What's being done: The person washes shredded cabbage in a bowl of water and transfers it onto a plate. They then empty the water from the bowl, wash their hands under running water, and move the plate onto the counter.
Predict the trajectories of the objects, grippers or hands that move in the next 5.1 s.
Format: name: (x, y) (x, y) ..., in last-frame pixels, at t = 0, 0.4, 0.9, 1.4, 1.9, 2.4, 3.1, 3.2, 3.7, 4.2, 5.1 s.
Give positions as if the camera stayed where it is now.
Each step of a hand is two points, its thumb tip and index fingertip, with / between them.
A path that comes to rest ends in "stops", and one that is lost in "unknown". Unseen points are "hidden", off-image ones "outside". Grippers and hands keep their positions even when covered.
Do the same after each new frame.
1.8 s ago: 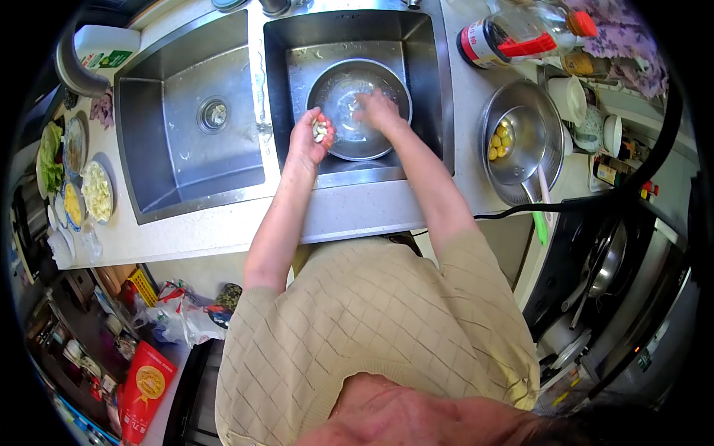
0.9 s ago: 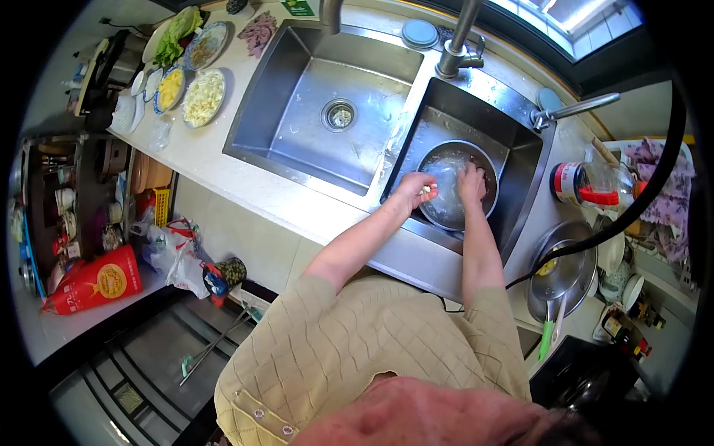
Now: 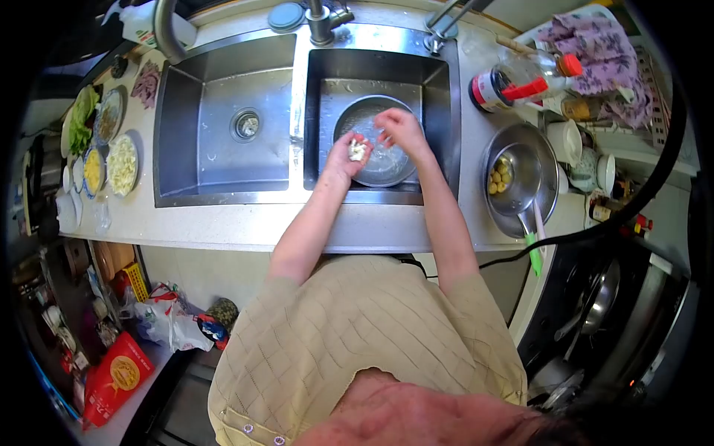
handful of shredded cabbage: (357, 149) (339, 155) (344, 158) (351, 147) (334, 150) (340, 154) (350, 157) (352, 148) (338, 154) (351, 153) (340, 150)
left hand: (350, 130)/(360, 135) (337, 138)/(341, 146) (341, 140)/(348, 144) (347, 129)/(353, 135) (332, 132)/(335, 140) (337, 137)/(341, 144) (355, 132)/(360, 137) (349, 128)/(354, 135) (337, 134)/(340, 143) (351, 132)/(358, 139) (341, 129)/(345, 140)
right hand: (378, 124)/(376, 126) (372, 146)/(377, 131) (381, 178)/(378, 176) (372, 123)/(369, 123) (351, 149)/(350, 139) (375, 155)/(374, 152) (357, 154)/(354, 149) (369, 138)/(363, 132) (383, 167)/(384, 162) (362, 146)/(359, 142) (386, 143)/(385, 143)

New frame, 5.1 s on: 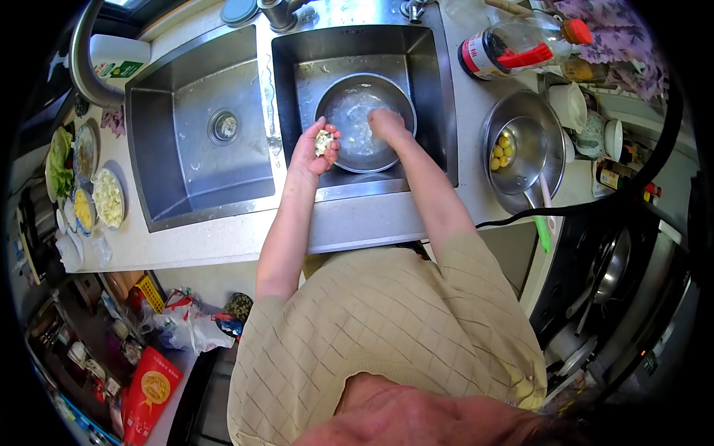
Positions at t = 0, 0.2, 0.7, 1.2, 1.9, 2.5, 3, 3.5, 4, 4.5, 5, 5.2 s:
handful of shredded cabbage: (324, 142) (334, 140) (338, 139) (339, 134) (343, 138) (344, 141) (158, 193) hidden hidden hidden hidden hidden
left hand: (321, 118)/(328, 130) (331, 116)/(339, 126) (334, 122)/(343, 125) (337, 110)/(341, 123) (338, 114)/(350, 122) (351, 122)/(352, 120) (147, 184)/(148, 177) (85, 204)/(87, 200) (89, 188)/(91, 189) (180, 129)/(184, 153) (348, 101)/(350, 113) (347, 104)/(357, 109)
right hand: (374, 123)/(372, 123) (376, 140)/(374, 139) (360, 114)/(356, 111) (377, 106)/(375, 101) (348, 129)/(348, 122) (384, 96)/(391, 86) (362, 114)/(366, 106) (313, 137)/(317, 128) (347, 149)/(345, 143) (395, 129)/(385, 130) (399, 110)/(394, 115) (386, 112)/(382, 116)

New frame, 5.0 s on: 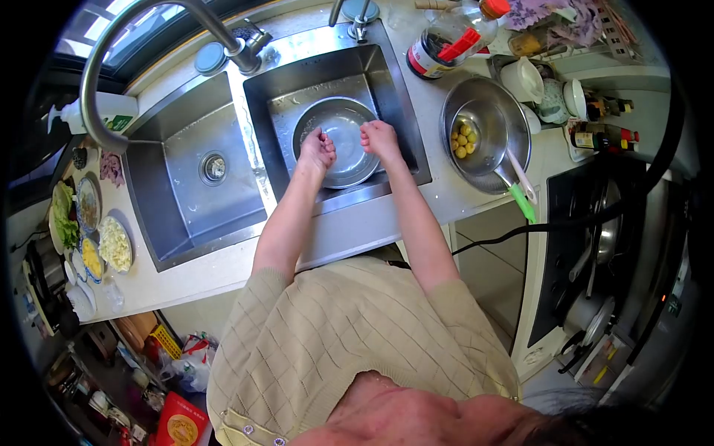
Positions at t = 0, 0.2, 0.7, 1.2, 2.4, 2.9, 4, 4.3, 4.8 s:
left hand: (319, 126)/(322, 136) (318, 129)/(328, 131) (310, 143)/(311, 138) (306, 138)/(312, 140) (301, 150)/(306, 146) (101, 259)/(96, 258) (340, 146)/(336, 137) (304, 124)/(297, 112) (276, 135)/(274, 129)
right hand: (364, 124)/(361, 130) (355, 129)/(353, 134) (356, 157)/(353, 156) (340, 136)/(337, 126) (325, 124)/(333, 127) (290, 113)/(300, 127) (347, 150)/(348, 150) (371, 113)/(373, 107) (376, 108)/(380, 107)

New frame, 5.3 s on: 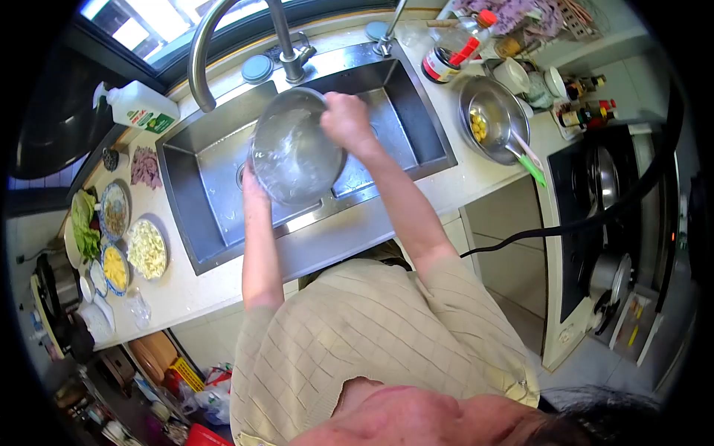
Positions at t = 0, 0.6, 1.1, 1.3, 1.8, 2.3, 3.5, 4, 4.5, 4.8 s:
stainless steel bowl: (298, 147) (238, 158) (378, 122) (372, 135) (362, 132) stops
left hand: (252, 155)/(265, 149) (221, 164)/(230, 151) (226, 198)/(227, 203) (228, 194)/(230, 196) (222, 186)/(226, 183) (224, 197)/(227, 196) (235, 190)/(238, 188) (239, 170)/(242, 166) (240, 150)/(241, 148) (234, 121)/(238, 121)
right hand: (329, 112)/(327, 107) (221, 178)/(206, 173) (416, 134)/(424, 123) (407, 142)/(416, 136) (300, 62)/(316, 52) (297, 35)/(302, 38) (300, 36)/(309, 39) (305, 34)/(311, 40) (312, 38)/(317, 35) (247, 114)/(236, 124)

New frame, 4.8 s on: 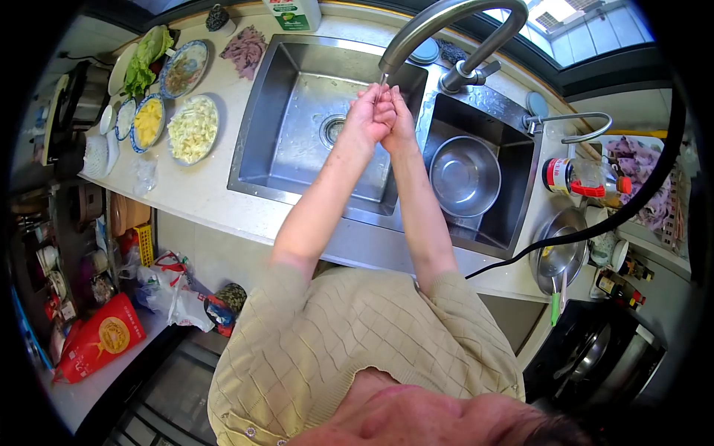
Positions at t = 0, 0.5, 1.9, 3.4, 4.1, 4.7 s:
left hand: (378, 84)/(383, 87) (366, 114)/(364, 110) (300, 122)/(300, 121) (369, 114)/(373, 114) (339, 144)/(340, 142) (505, 147)/(507, 140)
right hand: (396, 88)/(378, 88) (372, 104)/(361, 105) unknown

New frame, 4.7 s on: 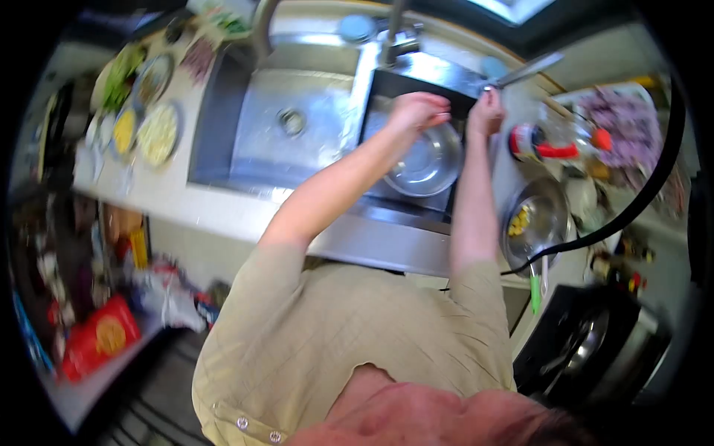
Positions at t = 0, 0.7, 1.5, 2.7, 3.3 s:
small faucet's metal knob: (488, 90) (490, 92) (461, 94) hidden hidden
left hand: (441, 110)/(444, 101) (401, 135)/(404, 135) (230, 138)/(233, 133) (106, 175)/(104, 171) (107, 159)/(102, 158)
right hand: (485, 92)/(490, 90) (488, 86)/(490, 89) (348, 116)/(346, 115) (169, 135)/(177, 130) (164, 143)/(168, 142)

